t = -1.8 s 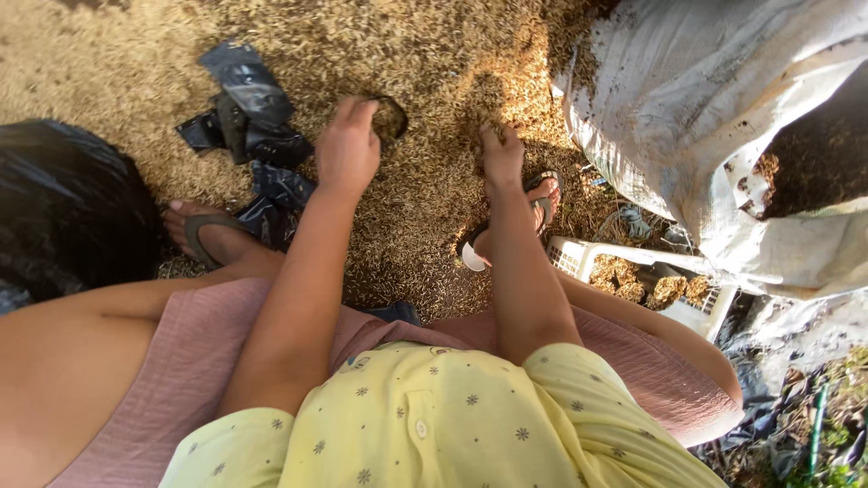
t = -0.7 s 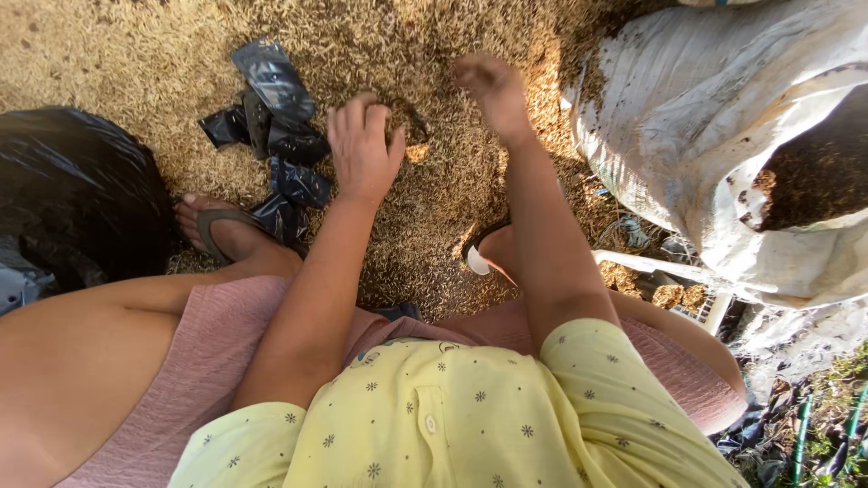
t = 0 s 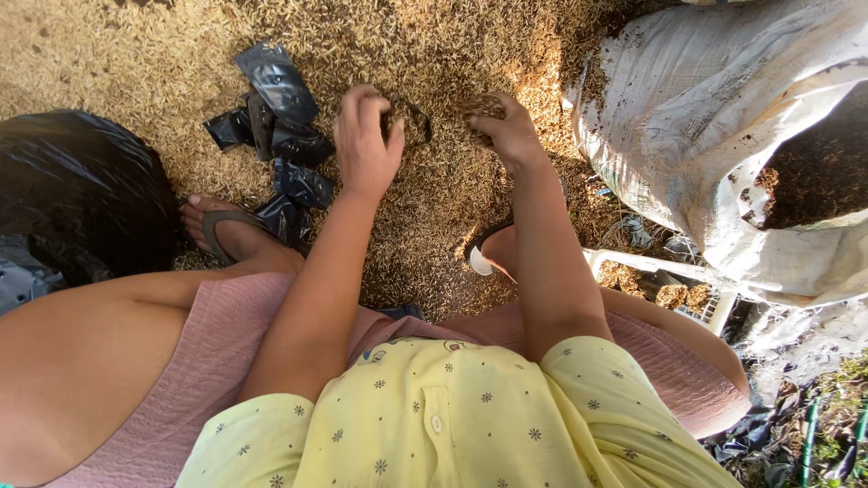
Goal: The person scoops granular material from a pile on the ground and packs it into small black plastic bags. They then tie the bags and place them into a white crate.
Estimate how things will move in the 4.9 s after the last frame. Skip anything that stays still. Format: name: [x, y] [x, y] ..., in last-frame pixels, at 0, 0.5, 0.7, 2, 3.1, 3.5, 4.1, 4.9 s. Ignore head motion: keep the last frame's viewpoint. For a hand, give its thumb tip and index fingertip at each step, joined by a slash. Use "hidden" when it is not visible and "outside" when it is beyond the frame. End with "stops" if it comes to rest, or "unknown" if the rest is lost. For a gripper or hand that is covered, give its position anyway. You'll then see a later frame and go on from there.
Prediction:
small black plastic bag: [407, 123] [400, 125] [410, 121] [396, 25] [398, 13] [407, 37] [406, 32] [397, 50]
left hand: [399, 119]/[386, 107] [391, 122]/[385, 111] [393, 120]/[390, 107] [372, 16]/[368, 26] outside/[387, 7] [393, 16]/[379, 7] [406, 15]/[407, 19] [385, 49]/[363, 63]
right hand: [470, 123]/[486, 96] [414, 130]/[404, 121] [435, 127]/[432, 117] [418, 6]/[420, 2] [407, 28]/[404, 25] [429, 34]/[435, 6] [420, 40]/[416, 42] [447, 19]/outside

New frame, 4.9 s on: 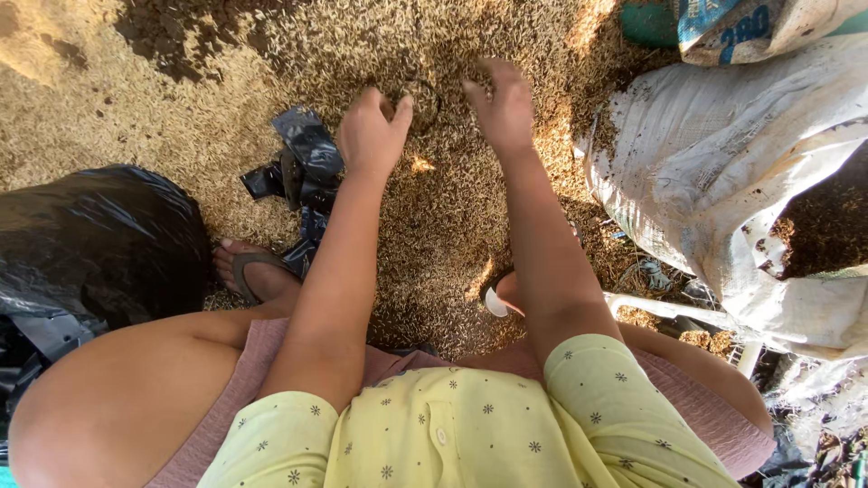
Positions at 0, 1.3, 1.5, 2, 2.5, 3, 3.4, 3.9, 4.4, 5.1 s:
small black plastic bag: [416, 104] [408, 87] [413, 85] [417, 87] [417, 89] [422, 83] [421, 86] [412, 96] stops
left hand: [405, 104]/[385, 116] [396, 91]/[388, 84] [396, 88]/[385, 83] [394, 95]/[390, 105] [406, 86]/[396, 81] [402, 79]/[396, 84] [403, 90]/[397, 81] [390, 95]/[385, 85] [399, 105]/[388, 122] [395, 79]/[399, 70]
right hand: [464, 76]/[474, 51] [420, 95]/[421, 82] [411, 90]/[421, 63] [413, 101]/[426, 67] [432, 98]/[420, 89] [414, 90]/[427, 70] [429, 91]/[439, 67] [470, 99]/[471, 85] [417, 115]/[443, 90] outside

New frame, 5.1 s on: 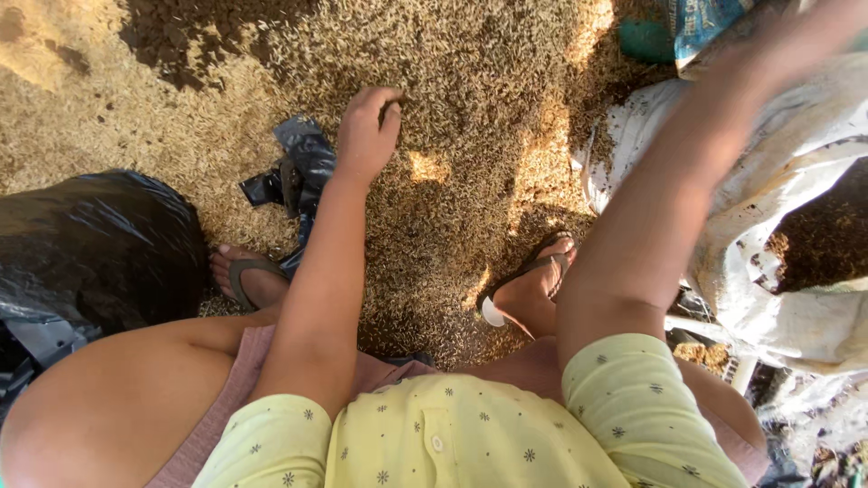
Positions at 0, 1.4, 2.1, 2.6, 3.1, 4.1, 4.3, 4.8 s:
small black plastic bag: [414, 115] [426, 100] [409, 102] [552, 92] [748, 412] hidden hidden hidden
left hand: [396, 104]/[399, 95] [416, 90]/[420, 87] [405, 117]/[383, 100] [488, 79]/[465, 40] [334, 118]/[332, 125] [383, 211]/[366, 212] [352, 190]/[341, 160] [296, 173]/[272, 167]
right hand: [550, 23]/[551, 23] [430, 122]/[427, 99] [416, 114]/[426, 104] [548, 85]/[545, 89] [788, 422]/[773, 417] [674, 303]/[690, 302] [769, 299]/[780, 290] [573, 268]/[588, 242]

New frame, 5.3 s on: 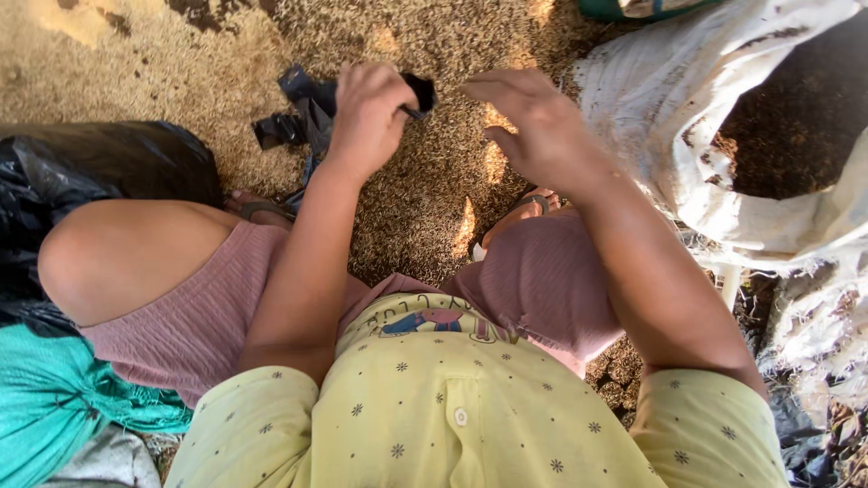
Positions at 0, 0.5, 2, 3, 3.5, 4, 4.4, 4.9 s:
small black plastic bag: [414, 94] [457, 110] [436, 66] [396, 83] [426, 70] [451, 80] [455, 62] [471, 82]
left hand: [404, 110]/[412, 109] [438, 123]/[442, 117] [460, 106]/[437, 98] [379, 88]/[370, 74] [398, 71]/[383, 70] [414, 86]/[414, 79] [401, 68]/[402, 67] [429, 73]/[424, 54]
right hand: [486, 133]/[470, 88] [479, 131]/[485, 131] [490, 94]/[465, 76] [408, 78]/[405, 85] [423, 91]/[418, 83] [426, 129]/[426, 91] [500, 95]/[462, 102] [481, 116]/[469, 93]

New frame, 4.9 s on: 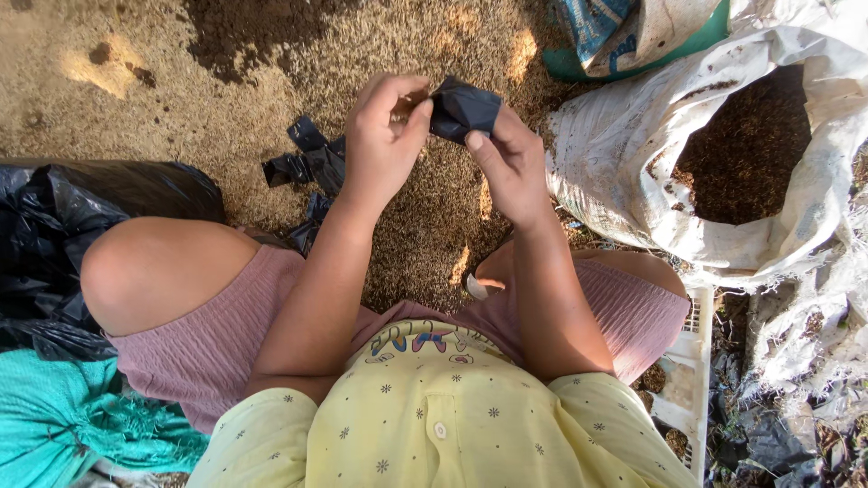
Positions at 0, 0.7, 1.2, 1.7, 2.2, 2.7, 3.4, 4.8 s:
small black plastic bag: [464, 110] [403, 139] [404, 145] [412, 151] [409, 144] [403, 143] [410, 160] [394, 98]
left hand: [428, 102]/[424, 86] [389, 145]/[382, 145] [394, 131]/[385, 135] [406, 146]/[402, 136] [399, 142]/[394, 141] [397, 144]/[391, 140] [401, 161]/[400, 149] [383, 112]/[378, 88]
right hand: [473, 137]/[462, 119] [400, 157]/[397, 155] [425, 114]/[425, 96] [422, 148]/[419, 143] [507, 106]/[514, 100] [437, 120]/[449, 88] [422, 118]/[415, 124] [396, 80]/[410, 86]

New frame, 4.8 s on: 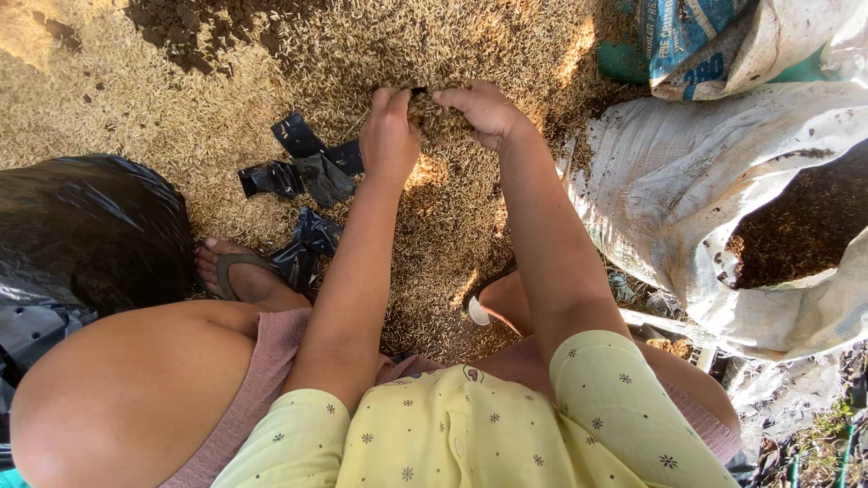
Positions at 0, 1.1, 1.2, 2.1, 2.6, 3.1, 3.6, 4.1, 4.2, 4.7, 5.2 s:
small black plastic bag: [426, 111] [411, 119] [407, 114] [415, 120] [413, 111] [406, 115] [417, 122] [415, 122] [416, 124] [416, 125] [423, 121]
left hand: [408, 127]/[405, 94] [402, 124]/[397, 94] [405, 111]/[375, 81] [395, 117]/[405, 103] [392, 128]/[393, 102] [391, 115]/[398, 109] [400, 118]/[389, 111] [399, 108]/[394, 105] [403, 109]/[401, 108] [394, 110]/[393, 112] [400, 115]/[400, 111]
right hand: [435, 94]/[449, 97] [422, 129]/[412, 126] [483, 106]/[472, 99] [517, 128]/[527, 116] [435, 106]/[428, 96] [421, 112]/[411, 117] [530, 191]/[551, 187] [520, 182]/[516, 182] [510, 163]/[508, 161] [442, 161]/[452, 110] [460, 115]/[460, 96]

